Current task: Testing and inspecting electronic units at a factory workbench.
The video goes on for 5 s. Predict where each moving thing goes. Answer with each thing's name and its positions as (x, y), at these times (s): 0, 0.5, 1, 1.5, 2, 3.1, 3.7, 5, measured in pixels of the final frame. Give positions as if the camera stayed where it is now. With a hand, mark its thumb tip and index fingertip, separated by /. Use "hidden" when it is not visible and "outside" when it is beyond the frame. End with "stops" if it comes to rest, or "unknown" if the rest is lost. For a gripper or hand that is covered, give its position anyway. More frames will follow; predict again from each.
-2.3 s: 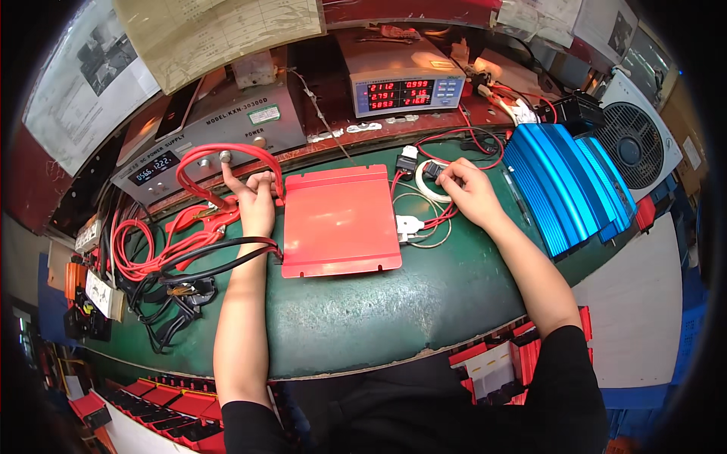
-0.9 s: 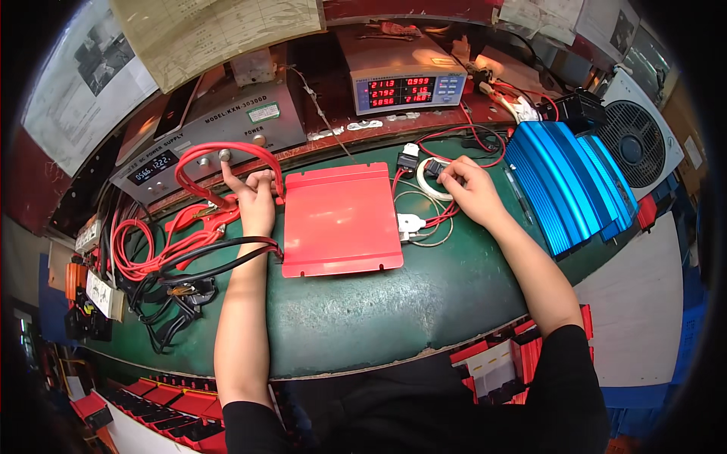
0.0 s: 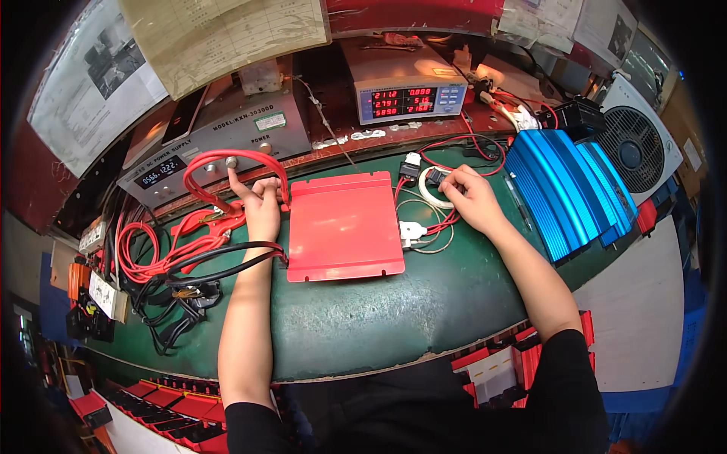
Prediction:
thin white USB cable: (429, 250) (429, 250) (429, 250) (429, 250) (429, 250) (429, 250) (410, 243) (404, 241)

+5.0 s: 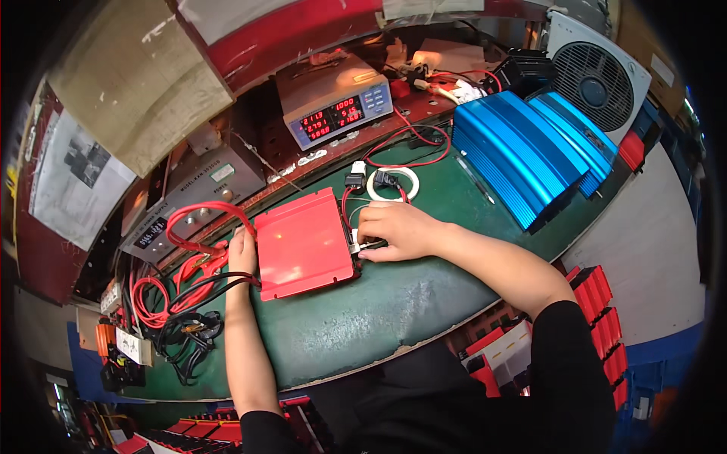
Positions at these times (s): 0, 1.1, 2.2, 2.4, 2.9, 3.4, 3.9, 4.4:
red inverter unit: (303, 244) (309, 244) (301, 251) (309, 266) (297, 287) (297, 287) (297, 287) (344, 295)
thick red power cable: (207, 205) (207, 205) (207, 205) (207, 205) (207, 205) (212, 184) (222, 183) (222, 183)
black double power cable: (216, 287) (216, 287) (216, 287) (216, 287) (212, 268) (216, 257) (225, 288) (275, 314)
white plug with red wires: (357, 236) (366, 237) (408, 235) stops
thin white USB cable: (363, 246) (364, 212) (430, 243) stops
left hand: (248, 228)/(254, 233) (367, 294)/(361, 265) (274, 273)/(273, 267) (296, 281)/(304, 288) (275, 241)/(278, 242) (285, 243)/(289, 242) (281, 246)/(290, 254) (230, 282)/(249, 274)
right hand: (366, 254)/(369, 240) (378, 250)/(385, 237) (383, 197)/(386, 193) (371, 226)/(369, 221) (277, 274)/(262, 243) (271, 234)/(269, 220) (317, 340)/(277, 300) (368, 318)/(351, 293)

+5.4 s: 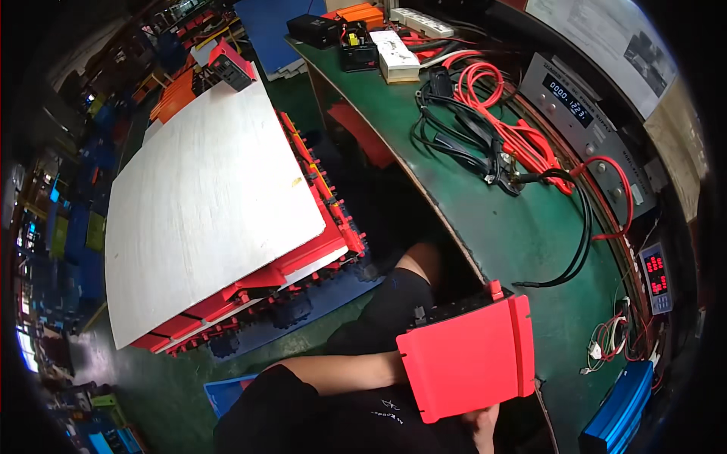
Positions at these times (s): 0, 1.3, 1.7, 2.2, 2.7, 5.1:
red inverter unit: (468, 356) (423, 327) (417, 275) (218, 148) (202, 146) hidden
left hand: (426, 312)/(456, 324) (363, 288)/(382, 293) (379, 331)/(392, 290) (196, 143)/(199, 147) (186, 146)/(172, 134) (318, 96)/(318, 60)
right hand: (487, 414)/(498, 373) (480, 339)/(471, 314) (412, 357)/(441, 303) (439, 351)/(448, 326) (451, 348)/(455, 333) (465, 325)/(455, 318)

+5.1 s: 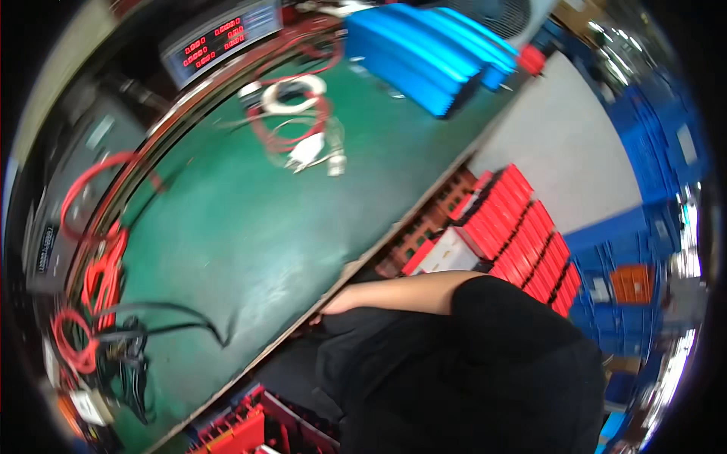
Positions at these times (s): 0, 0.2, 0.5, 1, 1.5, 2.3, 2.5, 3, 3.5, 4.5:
red inverter unit: hidden (495, 233) (495, 233) (479, 240) (436, 254) (374, 253) (368, 237) (264, 242) (212, 217) (189, 216)
left hand: outside outside (209, 405)/(217, 376) (185, 380)/(186, 351) (310, 318)/(327, 309) (321, 333)/(332, 323) (288, 369)/(297, 357) (167, 222)/(175, 221) (148, 208)/(152, 205) (169, 276)/(146, 208)
right hand: (301, 309)/(297, 318) (319, 302)/(315, 308) (431, 244)/(431, 230) (459, 245)/(475, 230) (451, 272)/(453, 238) (433, 216)/(402, 209) (430, 227)/(396, 238) (370, 284)/(365, 297) (242, 247)/(193, 216) (220, 161)/(181, 140)

